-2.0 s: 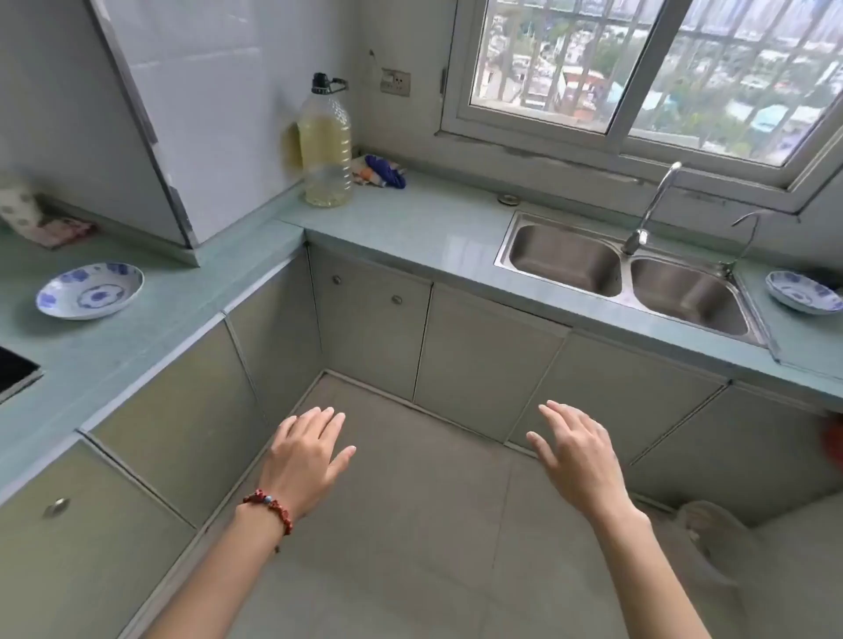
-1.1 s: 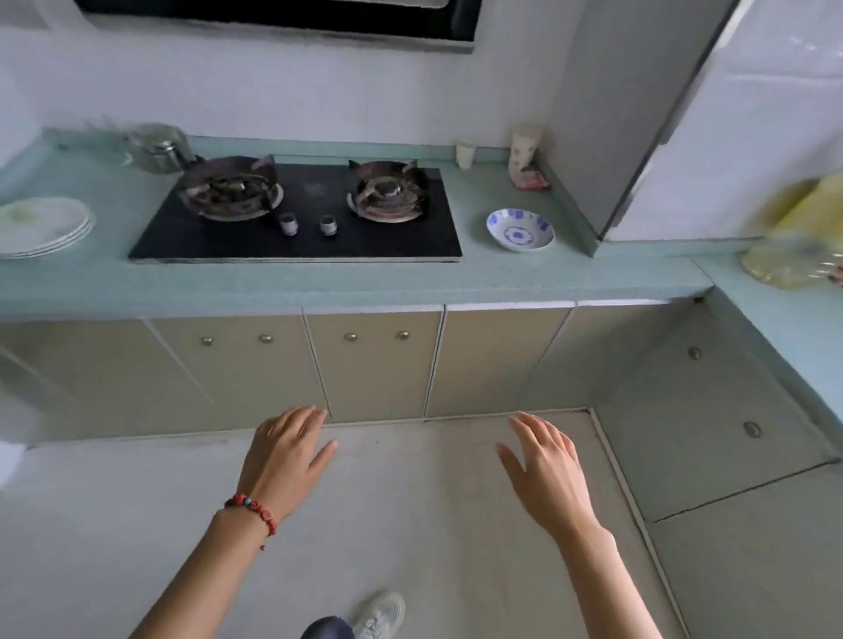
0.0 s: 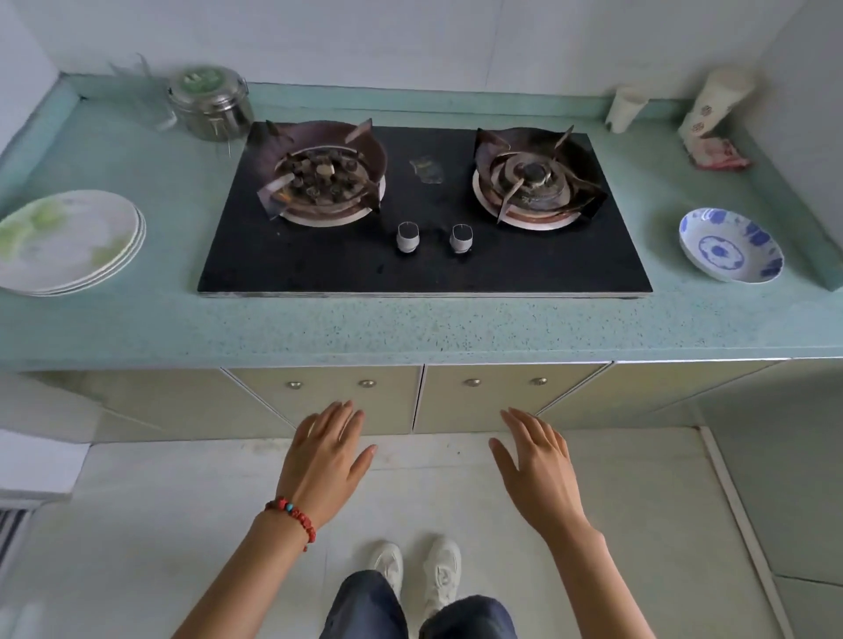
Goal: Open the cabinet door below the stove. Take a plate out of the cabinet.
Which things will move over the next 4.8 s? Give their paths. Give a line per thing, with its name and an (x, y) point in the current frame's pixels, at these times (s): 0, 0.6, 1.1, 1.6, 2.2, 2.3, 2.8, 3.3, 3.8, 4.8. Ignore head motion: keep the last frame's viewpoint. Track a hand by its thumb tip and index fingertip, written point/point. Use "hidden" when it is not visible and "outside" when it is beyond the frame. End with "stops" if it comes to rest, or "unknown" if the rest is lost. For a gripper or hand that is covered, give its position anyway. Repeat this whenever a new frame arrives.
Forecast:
left-hinged cabinet door: (336, 397) (336, 397) (326, 399) (302, 427) (278, 460) (273, 462) (264, 464) (174, 483) stops
right-hinged cabinet door: (494, 395) (494, 395) (518, 389) (533, 417) (550, 452) (557, 457) (568, 467) (616, 465) stops
left hand: (375, 427)/(356, 431) (396, 372)/(402, 367) (403, 386)/(402, 377) (376, 455)/(371, 462) (279, 548)/(272, 557) (262, 557)/(255, 559) (227, 573)/(227, 578) (322, 631)/(310, 592) (395, 524)/(374, 516) (396, 412)/(386, 401)
right hand: (494, 440)/(504, 411) (446, 374)/(443, 364) (441, 372)/(446, 366) (469, 447)/(481, 461) (547, 528)/(559, 541) (566, 539)/(575, 548) (615, 574)/(611, 579) (512, 630)/(528, 601) (505, 513)/(512, 488) (449, 404)/(455, 393)

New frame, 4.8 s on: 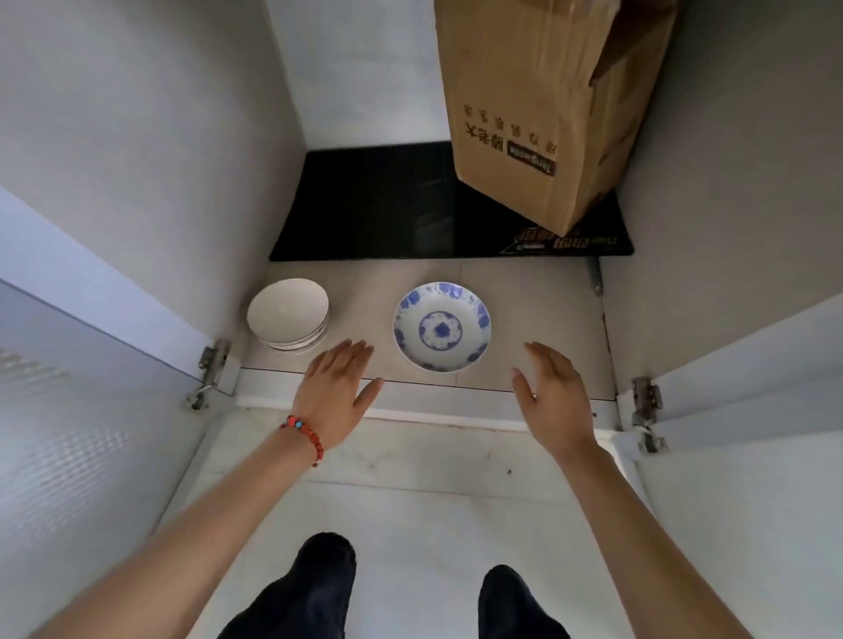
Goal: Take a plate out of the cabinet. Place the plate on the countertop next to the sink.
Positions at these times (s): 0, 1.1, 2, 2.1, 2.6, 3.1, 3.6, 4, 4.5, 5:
blue floral white plate: (441, 327) (441, 334) (450, 442) (455, 457) hidden hidden hidden hidden hidden hidden
left hand: (381, 375)/(368, 351) (393, 331)/(404, 321) (346, 448)/(349, 406) (327, 465)/(332, 414) unknown
right hand: (514, 372)/(527, 348) (488, 336)/(482, 334) (556, 459)/(537, 428) (580, 476)/(559, 440) unknown

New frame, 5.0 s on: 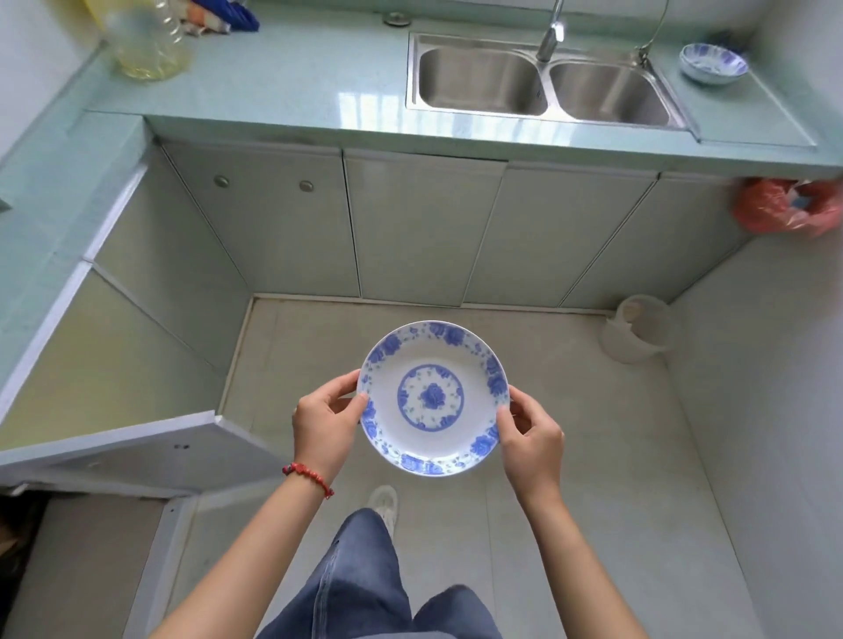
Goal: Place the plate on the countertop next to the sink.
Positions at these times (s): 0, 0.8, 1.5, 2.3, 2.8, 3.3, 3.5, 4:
blue floral white plate: (432, 397) (464, 190) (319, 130) (322, 89) (327, 85) (326, 57) (327, 51) (326, 44)
left hand: (364, 395)/(364, 370) (412, 200)/(409, 183) (277, 149)/(270, 127) (283, 90)/(277, 84) (290, 84)/(287, 79) (292, 56)/(289, 52) (294, 50)/(292, 46) (295, 41)/(292, 39)
right hand: (499, 404)/(495, 385) (512, 185)/(505, 171) (358, 120)/(350, 109) (357, 83)/(357, 82) (360, 83)/(363, 82) (357, 53)/(360, 53) (357, 47)/(362, 48) (355, 40)/(364, 44)

